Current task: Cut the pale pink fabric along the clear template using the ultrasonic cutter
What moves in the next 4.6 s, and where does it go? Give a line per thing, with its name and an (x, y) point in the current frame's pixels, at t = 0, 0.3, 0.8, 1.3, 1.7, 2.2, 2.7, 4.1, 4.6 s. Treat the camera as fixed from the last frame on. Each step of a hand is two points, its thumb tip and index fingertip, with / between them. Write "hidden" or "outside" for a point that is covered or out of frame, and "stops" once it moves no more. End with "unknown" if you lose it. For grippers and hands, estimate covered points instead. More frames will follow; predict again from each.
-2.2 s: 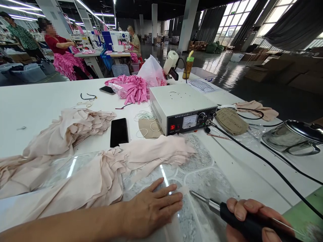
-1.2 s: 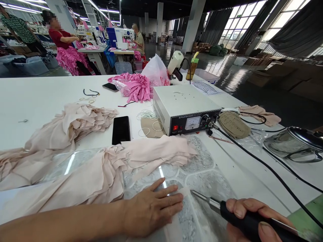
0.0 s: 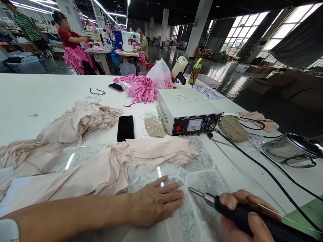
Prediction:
black handheld ultrasonic cutter: (248, 218) (246, 216) (245, 213) (237, 210) (235, 210) (240, 220) (240, 219) outside outside
single sheer pale pink fabric piece: (171, 217) (170, 218) (169, 219) (168, 219) (169, 220) (169, 221) (169, 222) (170, 208) (174, 203)
left hand: (174, 215)/(182, 202) (174, 216)/(180, 204) (169, 216)/(178, 207) (170, 214)/(178, 207) (171, 213)/(178, 207) (170, 214)/(178, 207) (170, 215)/(179, 208) (171, 235)/(178, 224) (169, 216)/(177, 214)
right hand: (252, 211)/(251, 204) (247, 206)/(250, 203) (247, 206)/(250, 203) (235, 204)/(236, 199) (230, 199)/(233, 201) (244, 210)/(243, 208) (237, 208)/(239, 210) (264, 219)/(265, 212) (282, 239)/(284, 228)

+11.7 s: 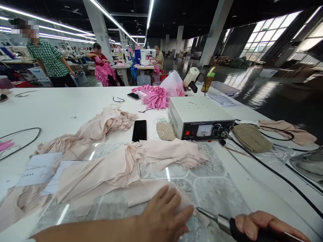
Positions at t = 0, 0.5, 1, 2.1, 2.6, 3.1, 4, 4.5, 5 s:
single sheer pale pink fabric piece: (164, 196) (168, 208) (169, 208) (163, 220) (161, 220) (159, 220) (159, 218) (158, 222) (157, 218)
left hand: (186, 226)/(192, 204) (168, 189)/(163, 191) (180, 215)/(187, 199) (191, 212)/(191, 216) (187, 215)/(184, 221) (189, 224)/(185, 229) (189, 226)/(187, 225) (190, 227)/(187, 224) (188, 225)/(186, 224)

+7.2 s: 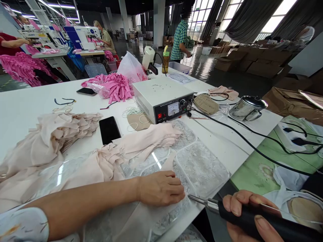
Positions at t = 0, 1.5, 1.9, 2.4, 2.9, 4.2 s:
black handheld ultrasonic cutter: (255, 219) (269, 219) (275, 222) (248, 213) (243, 211) (251, 212)
left hand: (182, 197)/(181, 196) (182, 196)/(183, 194) (181, 196)/(182, 195) (180, 196)/(178, 193) stops
right hand: (259, 212)/(254, 204) (259, 208)/(253, 197) (262, 207)/(254, 197) (254, 204)/(250, 198) (251, 201)/(248, 198) (248, 200)/(244, 194)

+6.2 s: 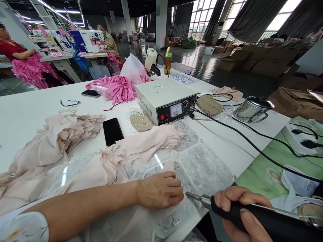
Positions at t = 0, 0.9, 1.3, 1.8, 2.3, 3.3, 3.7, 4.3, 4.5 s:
black handheld ultrasonic cutter: (252, 216) (284, 231) (280, 229) (282, 229) (268, 223) (252, 209) (253, 211) (253, 213) (256, 214)
single sheer pale pink fabric piece: (153, 211) (163, 206) (162, 206) (162, 205) (163, 206) (163, 200) (163, 201) (164, 200) (166, 201)
left hand: (182, 197)/(180, 196) (182, 198)/(186, 196) (179, 200)/(184, 195) (177, 200)/(182, 195) (180, 200)/(187, 195) (179, 201)/(186, 196) (179, 202)/(185, 196) (174, 199)/(180, 192) (171, 185)/(179, 184)
right hand: (246, 205)/(245, 205) (253, 207)/(252, 205) (250, 205)/(251, 205) (249, 203)/(250, 204) (247, 205)/(253, 205) (236, 197)/(241, 199) (234, 197)/(239, 197) (237, 199)/(241, 201) (237, 198)/(241, 200)

